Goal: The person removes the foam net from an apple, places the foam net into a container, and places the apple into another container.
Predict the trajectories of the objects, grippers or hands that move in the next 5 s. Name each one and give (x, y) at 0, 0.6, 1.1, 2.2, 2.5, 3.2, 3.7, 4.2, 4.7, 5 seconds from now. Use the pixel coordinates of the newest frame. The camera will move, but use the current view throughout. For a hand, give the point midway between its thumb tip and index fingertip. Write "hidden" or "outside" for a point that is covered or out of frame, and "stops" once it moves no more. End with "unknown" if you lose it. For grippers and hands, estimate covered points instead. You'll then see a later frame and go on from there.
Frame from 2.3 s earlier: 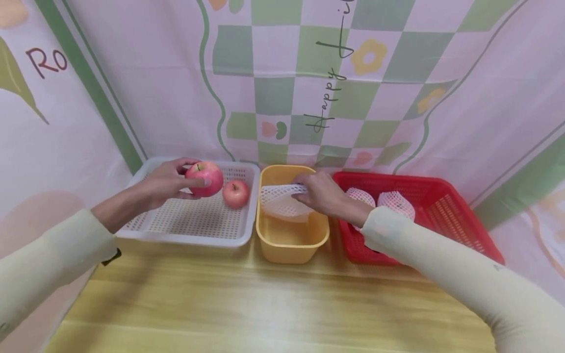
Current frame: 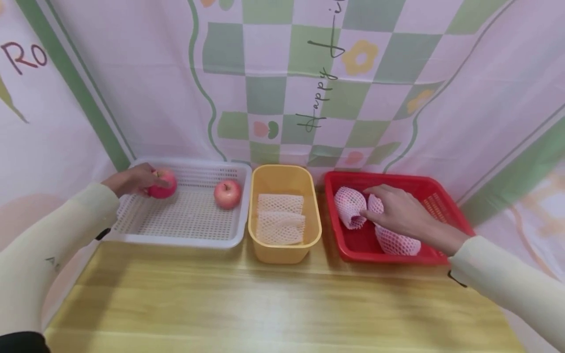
red apple: (398, 238) (398, 238) (398, 238) (395, 237) (394, 236) (394, 237) (401, 234) (407, 229) (409, 220) (404, 220)
white foam net: (398, 240) (398, 240) (398, 240) (393, 237) (392, 237) (392, 237) (399, 234) (406, 230) (409, 222) (403, 222)
left hand: (176, 184) (174, 192) (171, 189) (169, 179) (171, 179) (175, 176) (177, 177) (179, 176) (184, 177) (189, 179)
right hand: (375, 203) (400, 217) (409, 230) (412, 240) (408, 242) (405, 242) (413, 242) (420, 236) (423, 225) (416, 225)

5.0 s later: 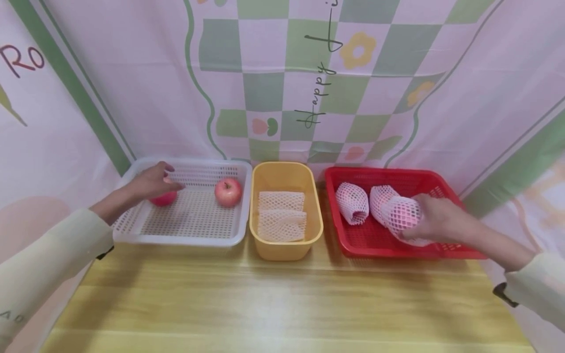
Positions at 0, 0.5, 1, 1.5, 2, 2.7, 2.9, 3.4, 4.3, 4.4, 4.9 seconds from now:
red apple: (405, 216) (390, 219) (375, 235) (367, 248) (357, 265) (338, 287) (334, 291) (323, 294) (307, 294) (306, 294) (302, 296)
white foam net: (404, 218) (388, 220) (372, 235) (362, 248) (352, 264) (333, 286) (328, 290) (318, 293) (303, 294) stops
left hand: (189, 178) (199, 184) (212, 194) (225, 209) (238, 235) (256, 266) (259, 272) (276, 281) (296, 288) stops
right hand: (418, 220) (402, 223) (384, 238) (372, 252) (364, 267) (347, 289) (343, 293) (333, 297) (318, 297) (316, 297) (313, 299)

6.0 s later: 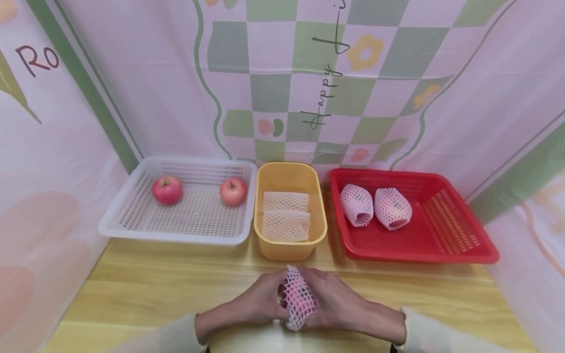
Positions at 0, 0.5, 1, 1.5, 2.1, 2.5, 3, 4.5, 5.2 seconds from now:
red apple: (298, 296) (295, 296) (290, 289) (287, 282) (282, 281) (275, 280) (269, 280) (234, 237) (214, 197)
white foam net: (299, 297) (298, 297) (298, 290) (298, 283) (298, 281) (303, 280) (313, 272) (301, 211) (292, 216)
left hand: (308, 298) (307, 297) (305, 290) (302, 283) (299, 280) (296, 282) (287, 281) (251, 235) (230, 195)
right hand: (303, 296) (301, 296) (305, 285) (310, 277) (318, 281) (325, 276) (336, 266) (322, 208) (313, 215)

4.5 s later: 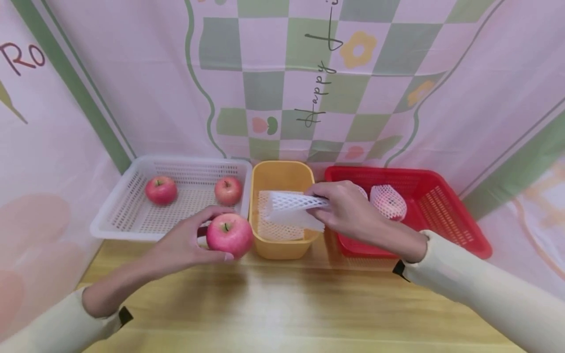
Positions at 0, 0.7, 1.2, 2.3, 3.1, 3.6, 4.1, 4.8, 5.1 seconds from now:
red apple: (229, 236) (208, 197) (203, 184) (198, 180) (199, 184) (201, 190) stops
white foam net: (296, 210) (287, 215) (285, 226) stops
white foam net: (358, 191) (358, 191) (358, 191) (358, 191) (358, 191) (351, 199) stops
left hand: (245, 234) (224, 195) (218, 181) (214, 180) (214, 184) (216, 191) (216, 190) stops
right hand: (317, 206) (308, 213) (304, 216) (337, 208) (364, 200) (368, 200) (366, 205) (362, 207) (361, 205)

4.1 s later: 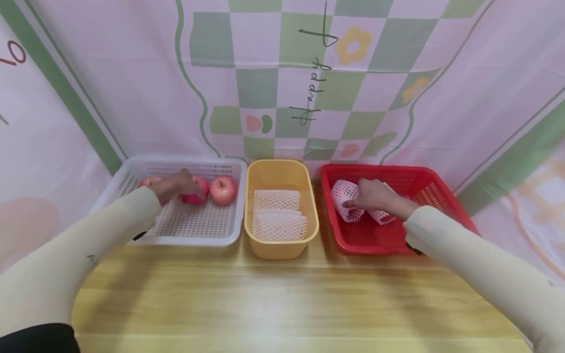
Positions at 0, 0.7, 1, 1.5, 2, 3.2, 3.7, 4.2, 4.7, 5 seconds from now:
red apple: (348, 199) (348, 199) (347, 198) (347, 198) (348, 197) (354, 188) (364, 187) (357, 194) (353, 207) (350, 216)
white foam net: (346, 199) (346, 200) (345, 199) (343, 199) (345, 198) (352, 191) (363, 190) (356, 197) (352, 210) (349, 219)
left hand: (210, 190) (210, 189) (210, 186) (207, 178) (211, 175) (220, 181) (234, 188) (246, 196) (254, 203) (257, 212)
right hand: (362, 204) (358, 206) (357, 203) (353, 202) (354, 199) (365, 193) (375, 189) (370, 197) (364, 208) (360, 219)

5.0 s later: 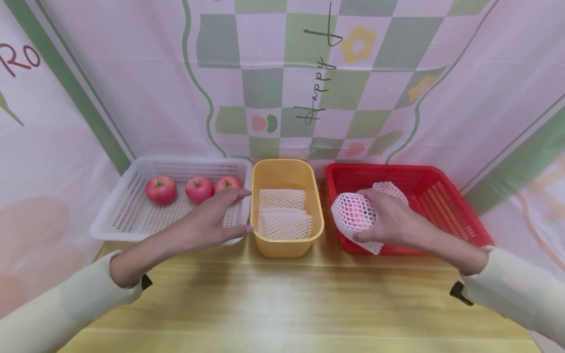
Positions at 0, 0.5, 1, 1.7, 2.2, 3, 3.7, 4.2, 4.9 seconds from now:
red apple: (355, 215) (350, 234) (346, 253) (334, 274) (326, 283) (317, 287) (311, 288) (305, 284) (298, 278)
white foam net: (354, 218) (348, 236) (344, 254) (331, 274) (323, 283) (314, 287) (311, 289) (308, 287) (308, 285)
left hand: (262, 211) (270, 229) (282, 254) (290, 274) (294, 277) (304, 277) (311, 281) stops
right hand: (365, 218) (358, 237) (355, 254) (345, 276) (336, 283) (327, 288) (323, 289) (317, 282) (316, 277)

